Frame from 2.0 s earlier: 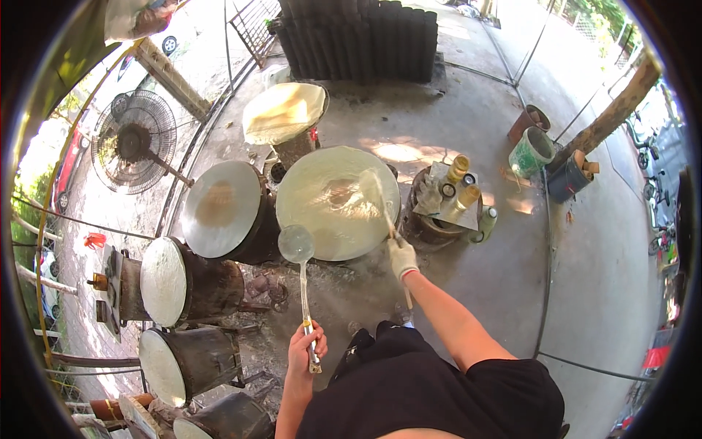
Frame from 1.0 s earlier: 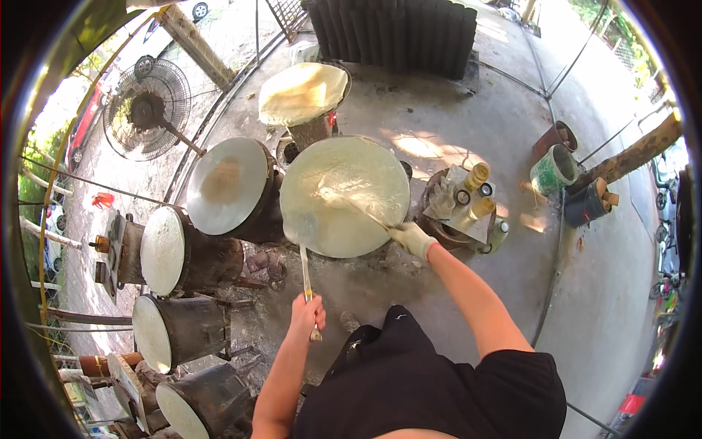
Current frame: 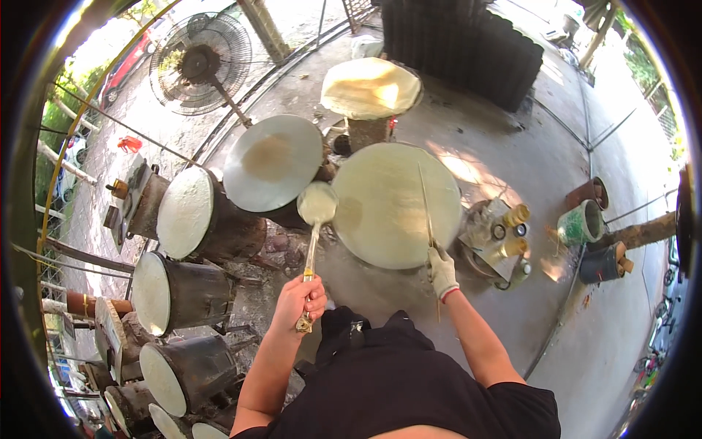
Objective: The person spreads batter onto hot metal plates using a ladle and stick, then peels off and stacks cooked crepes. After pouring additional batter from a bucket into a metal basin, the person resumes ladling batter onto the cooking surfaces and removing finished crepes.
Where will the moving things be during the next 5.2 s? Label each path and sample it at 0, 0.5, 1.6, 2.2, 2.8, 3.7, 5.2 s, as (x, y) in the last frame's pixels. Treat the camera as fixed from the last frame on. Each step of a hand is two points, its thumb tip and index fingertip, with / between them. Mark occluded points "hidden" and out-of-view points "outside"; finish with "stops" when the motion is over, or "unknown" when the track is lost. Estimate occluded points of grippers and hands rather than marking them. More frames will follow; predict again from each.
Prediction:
metal ladle: (313, 247) (286, 151) (242, 147) (220, 167) (195, 167) (173, 226) (167, 263)
flat wooden spreading stick: (430, 236) (322, 180) (294, 167) (278, 161) (266, 162) (277, 181) (243, 233)
left hand: (317, 279)/(319, 281) (279, 181)/(278, 177) (223, 178)/(228, 160) (197, 200)/(204, 184) (197, 202)/(197, 195) (188, 244)/(188, 241) (175, 291)/(179, 284)
right hand: (430, 250)/(429, 243) (318, 196)/(324, 189) (285, 169)/(292, 167) (280, 169)/(287, 169) (274, 164)/(279, 167) (288, 170)/(295, 177) (248, 240)/(250, 242)

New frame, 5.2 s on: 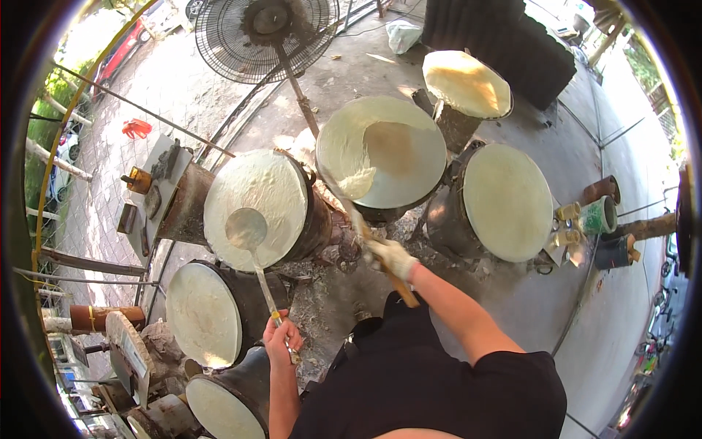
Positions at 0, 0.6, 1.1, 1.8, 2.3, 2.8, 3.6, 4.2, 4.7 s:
metal ladle: (263, 283) (248, 301) (299, 289) (370, 256) (354, 240) (336, 237) (342, 225) (346, 221) (356, 221)
flat wooden spreading stick: (364, 233) (385, 239) (405, 248) (442, 212) (444, 200) (432, 168) (420, 189) (420, 170) (410, 162)
left hand: (285, 322)/(287, 310) (266, 344)/(273, 334) (316, 334)/(317, 321) (380, 304)/(383, 293) (359, 285)/(366, 277) (338, 283)/(345, 274) (342, 271)/(348, 260) (351, 269)/(356, 258) (364, 267)/(367, 257)
right hand: (375, 241)/(372, 243) (376, 241)/(377, 244) (405, 253)/(402, 256) (444, 223)/(442, 227) (448, 208)/(448, 206) (434, 174)/(434, 169) (423, 196)/(423, 193) (423, 178)/(424, 177) (420, 169)/(420, 168)

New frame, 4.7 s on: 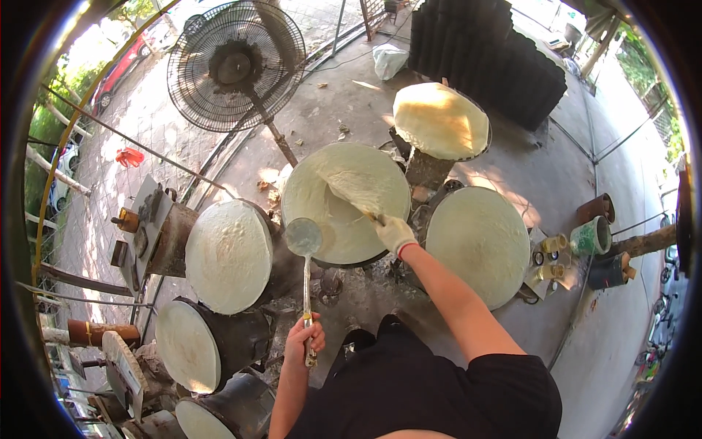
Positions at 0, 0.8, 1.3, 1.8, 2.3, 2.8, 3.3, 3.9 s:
metal ladle: (307, 283) (310, 296) (317, 294) (320, 265) (315, 244) (314, 236) (275, 252) (291, 365)
flat wooden spreading stick: (371, 215) (385, 203) (396, 244) (405, 280) (361, 265) (352, 270) (358, 272) (387, 264)
left hand: (313, 326)/(318, 316) (319, 335)/(323, 325) (326, 325)/(327, 320) (337, 288)/(334, 292) (334, 265)/(335, 273) (329, 260)/(328, 265) (269, 284)/(281, 282) (302, 383)/(309, 378)
right hand: (380, 223)/(382, 220) (399, 218)/(399, 214) (407, 251)/(404, 246) (399, 283)/(396, 276) (363, 269)/(361, 264) (349, 269)/(345, 266) (357, 265)/(356, 273) (390, 265)/(386, 263)

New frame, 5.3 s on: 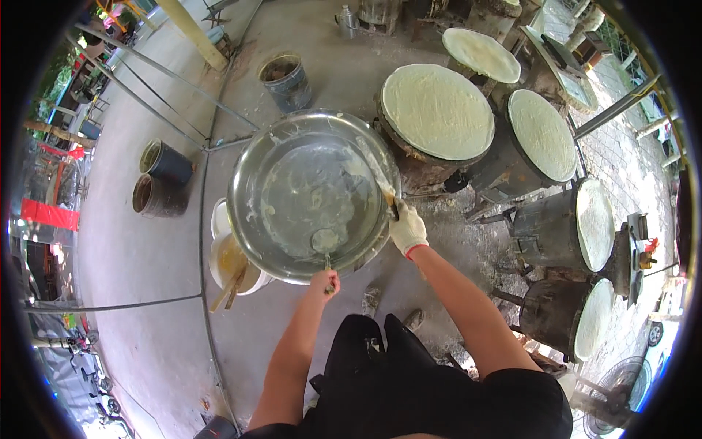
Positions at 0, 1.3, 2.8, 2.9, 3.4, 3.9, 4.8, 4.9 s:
metal ladle: (327, 257) (365, 202) hidden hidden hidden hidden hidden hidden
large round crepe: (595, 224) (596, 227) (596, 323) (592, 323) (620, 325) hidden hidden hidden
large round crepe: (593, 318) (593, 318) (593, 318) (590, 322) (615, 318) outside outside outside
left hand: (335, 273)/(332, 274) (438, 259)/(433, 247) (503, 244)/(502, 242) (502, 245)/(501, 242) (499, 248)/(497, 245) (501, 290)/(500, 288) (483, 323)/(483, 320) (473, 333)/(473, 328)
right hand: (392, 219)/(398, 203) (596, 264)/(593, 265) (588, 363)/(582, 367) (581, 357)/(573, 362) (617, 347)/(613, 348) outside outside outside

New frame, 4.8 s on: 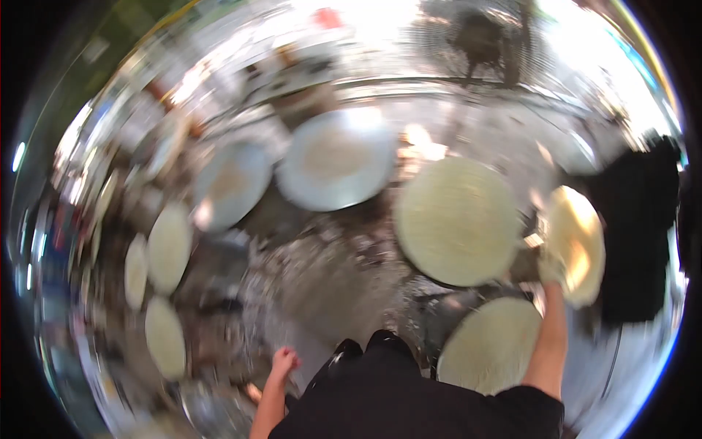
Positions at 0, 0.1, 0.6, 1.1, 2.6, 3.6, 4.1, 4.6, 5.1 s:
left hand: (293, 356)/(293, 353) (299, 368)/(298, 364) outside outside outside outside outside outside outside
right hand: (537, 251)/(543, 247) (540, 244)/(544, 243) (331, 282)/(332, 269) outside outside outside outside outside outside

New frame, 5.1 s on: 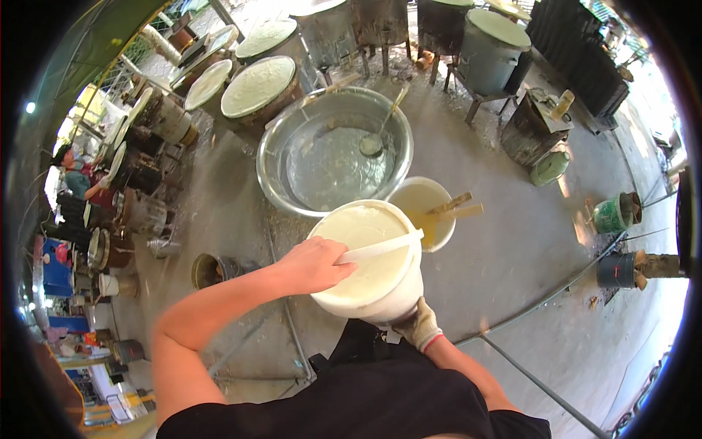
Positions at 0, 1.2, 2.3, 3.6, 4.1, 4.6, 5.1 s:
white plastic bucket with handle: (367, 261) (336, 183) (289, 141) (341, 76) (339, 48) (306, 226) (340, 304)
left hand: (354, 266)/(336, 265) (328, 164)/(320, 161) (270, 159)/(280, 154) (296, 31)/(297, 37) (261, 31)/(265, 38) (234, 165)/(221, 193) (339, 299)/(333, 303)
right hand: (423, 295)/(402, 298) (391, 265)/(384, 267) (281, 90)/(288, 90) (400, 28)/(387, 25) (416, 6)/outside (386, 247)/(367, 243) (449, 315)/(448, 319)

